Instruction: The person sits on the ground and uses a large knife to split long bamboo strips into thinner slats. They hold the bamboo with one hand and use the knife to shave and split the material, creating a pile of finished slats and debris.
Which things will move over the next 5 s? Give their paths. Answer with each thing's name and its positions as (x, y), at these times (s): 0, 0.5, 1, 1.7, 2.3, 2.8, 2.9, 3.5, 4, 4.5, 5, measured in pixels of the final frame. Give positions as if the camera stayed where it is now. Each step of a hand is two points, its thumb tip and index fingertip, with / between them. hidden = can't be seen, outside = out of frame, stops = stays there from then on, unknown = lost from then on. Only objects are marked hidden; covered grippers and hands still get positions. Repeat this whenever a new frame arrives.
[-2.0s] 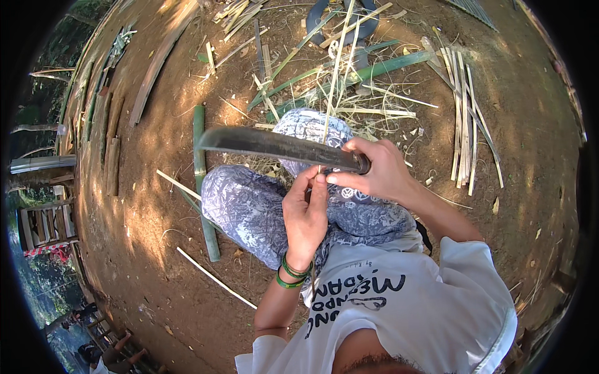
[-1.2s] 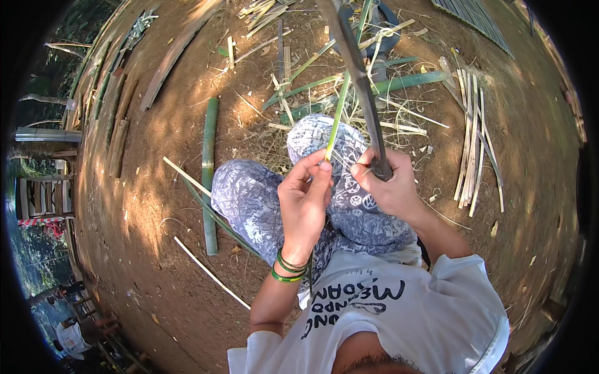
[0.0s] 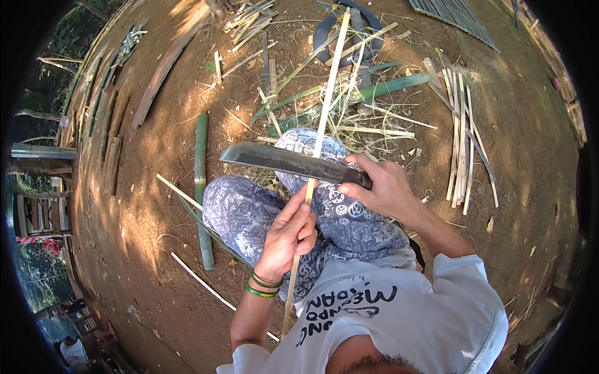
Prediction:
large machete knife: (296, 163) (292, 192) (291, 199) (291, 190) (276, 126) (276, 167) (278, 169) (282, 181) (281, 181) (300, 133) (287, 158)
thin green-backed bamboo strip: (313, 180) (317, 176) (318, 183) (317, 176) (306, 168) (305, 171) (307, 172) (314, 175) (312, 170) (318, 189) (318, 179)
left hand: (303, 206)/(311, 183) (315, 200)/(317, 178) (285, 189)/(317, 172) (294, 195)/(318, 178) (305, 180)/(317, 178) (307, 177)/(320, 172) (305, 178)/(318, 186) (312, 182)/(321, 196) (310, 189)/(320, 203) (313, 223)/(324, 225) (317, 193)/(326, 197)
right hand: (340, 191)/(351, 161) (337, 205)/(337, 157) (336, 211)/(340, 156) (334, 203)/(338, 150) (321, 154)/(337, 147) (321, 180)/(346, 173) (321, 181)/(347, 173) (324, 186)/(351, 175) (322, 192)/(350, 177) (337, 162)/(357, 159) (327, 179)/(355, 171)

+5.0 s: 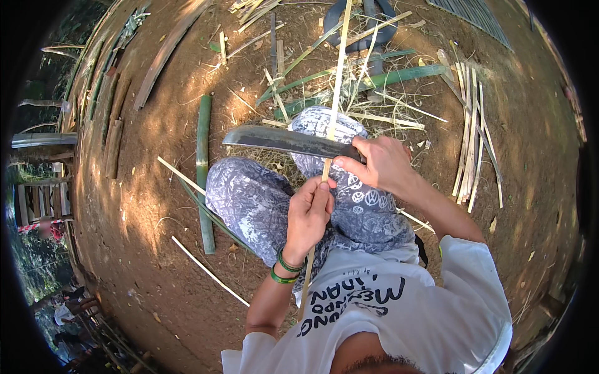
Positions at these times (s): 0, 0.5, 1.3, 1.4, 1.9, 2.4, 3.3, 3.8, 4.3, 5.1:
large machete knife: (295, 142) (296, 139) (295, 171) (294, 166) (297, 169) (302, 155) (311, 127) (333, 34) outside (385, 2)
thin green-backed bamboo strip: (327, 165) (324, 171) (320, 173) (319, 181) (314, 208) (316, 239) (314, 253) (322, 240) (312, 215) (285, 232)
left hand: (326, 181)/(335, 186) (318, 200)/(329, 204) (316, 214)/(325, 215) (314, 220)/(323, 221) (308, 262)/(315, 261) (307, 297)/(312, 295) (312, 294)/(311, 285) (318, 270)/(319, 259) (309, 237)/(302, 212) (289, 241)/(283, 220)
right hand: (336, 167)/(366, 160) (337, 163)/(365, 157) (336, 183)/(364, 169) (336, 183)/(364, 170) (338, 182)/(365, 170) (343, 174)/(372, 162) (353, 151)/(369, 150) (343, 103)/(353, 103) (374, 49)/(371, 52) (384, 45)/(385, 50)

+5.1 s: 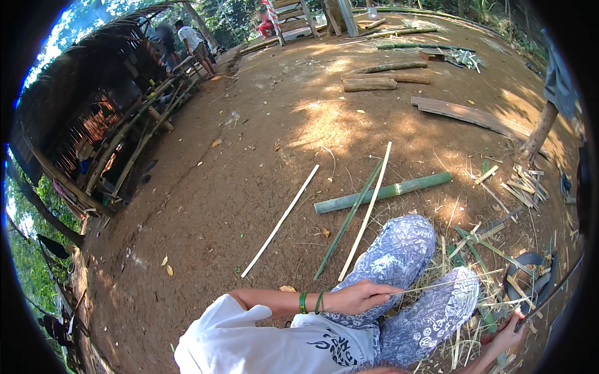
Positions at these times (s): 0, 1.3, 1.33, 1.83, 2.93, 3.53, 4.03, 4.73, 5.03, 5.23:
large machete knife: (548, 297) (527, 287) (527, 287) (528, 294) (515, 324) (498, 316) (503, 331) (503, 321) stops
thin green-backed bamboo strip: (393, 294) (405, 318) (405, 318) (402, 322) (418, 306) (428, 302) (442, 302) (445, 305) (445, 305) (449, 302)
left hand: (387, 299)/(402, 290) (404, 320)/(398, 326) (404, 320)/(398, 326) (400, 325)/(400, 330) (412, 309)/(417, 314) (423, 305)/(423, 312) (436, 306)/(435, 313) (443, 306)/(442, 312) stops
right hand: (520, 312)/(517, 314) (496, 306)/(494, 305) (496, 306)/(494, 306) (502, 306)/(493, 310) (481, 325)/(486, 319) (452, 336)/(459, 334) (473, 343)/(465, 342) (470, 339)/(457, 346) (471, 341)/(470, 341) (465, 340)/(465, 340)

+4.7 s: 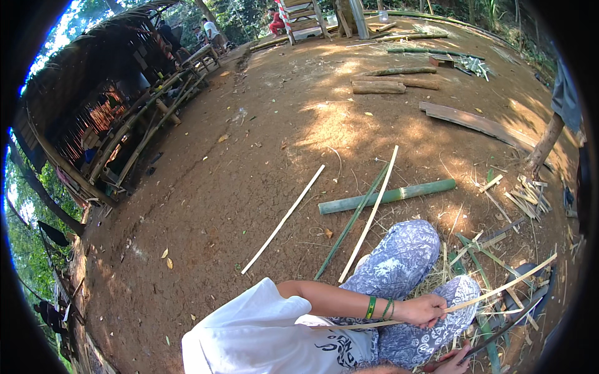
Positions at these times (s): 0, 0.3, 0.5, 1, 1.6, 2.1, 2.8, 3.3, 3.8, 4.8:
large machete knife: (501, 330) (499, 327) (500, 330) (498, 358) (470, 306) (444, 290) (444, 287) (441, 289) (453, 288) (450, 291)
thin green-backed bamboo strip: (445, 311) (444, 311) (449, 309) (447, 305) (450, 305) (443, 310) (438, 309) (440, 311) (429, 315) (385, 319)
left hand: (443, 312)/(441, 318) (443, 312)/(441, 317) (446, 310)/(445, 316) (448, 307)/(445, 313) (448, 308)/(445, 317) (439, 312)/(432, 322) (442, 309)/(433, 317) (442, 310)/(429, 319) (424, 315)/(419, 318) (355, 321)/(351, 323)
right hand: (467, 346)/(453, 353) (468, 348)/(467, 348) (462, 347)/(462, 347) (447, 355)/(456, 353) (448, 343)/(451, 349) (436, 327)/(442, 341) (437, 324)/(441, 338) (434, 325)/(439, 338) (441, 322)/(440, 338) (441, 325)/(440, 339)

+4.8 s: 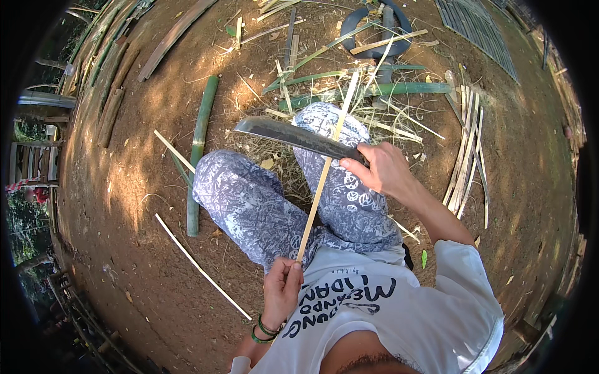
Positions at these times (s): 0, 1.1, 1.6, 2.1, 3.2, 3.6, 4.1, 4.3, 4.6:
large machete knife: (304, 139) (296, 168) (298, 173) (299, 174) (365, 23) outside outside outside outside
thin green-backed bamboo strip: (308, 227) (311, 205) (306, 233) (300, 262) (278, 249) (234, 188) (216, 187) (208, 190) (198, 189)
left hand: (297, 265)/(299, 267) (310, 219)/(313, 218) (304, 249)/(308, 249) (297, 277)/(299, 275) (274, 257)/(274, 252) (229, 217)/(225, 219) (221, 216)/(218, 215) (212, 227)/(213, 222) (206, 222)/(203, 214)
right hand: (342, 166)/(363, 164) (337, 184)/(364, 173) (339, 188)/(366, 175) (340, 190)/(368, 177) (371, 101)/(365, 101) (339, 66)/(339, 50) (305, 20)/(308, 5) (293, 4)/outside (268, 18)/(277, 1)

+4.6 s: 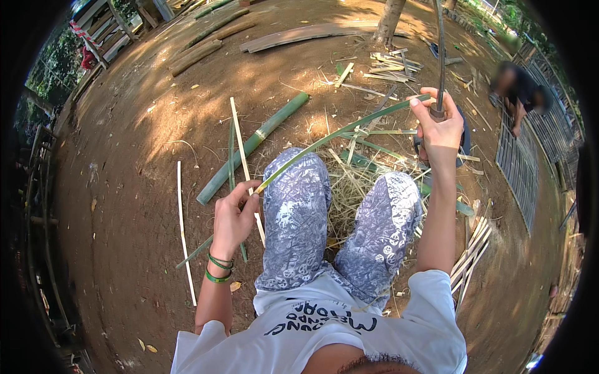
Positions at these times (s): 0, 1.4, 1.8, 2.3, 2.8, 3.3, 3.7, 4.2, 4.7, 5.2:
large machete knife: (441, 54) (360, 193) (376, 183) (360, 195) (359, 199) (358, 205) (477, 182) (467, 161) (476, 133) (467, 116)
thin green-backed bamboo strip: (285, 167) (344, 231) (319, 252) (304, 262) (286, 277) (279, 283) (278, 277) (327, 256) (313, 212) (220, 217)
left hand: (257, 197)/(258, 188) (335, 241)/(344, 242) (303, 270)/(313, 267) (285, 281)/(294, 277) (267, 294)/(274, 292) (253, 303)/(260, 302) (252, 303)/(258, 301) (273, 273)/(276, 265) (270, 241)/(265, 239) (228, 223)/(230, 225)
right hand: (414, 100)/(422, 92) (379, 225)/(403, 199) (389, 222)/(405, 203) (380, 230)/(405, 204) (377, 233)/(406, 207) (377, 237)/(408, 211) (453, 219)/(447, 211) (432, 201)/(438, 187) (432, 176)/(440, 169) (425, 153)/(432, 138)

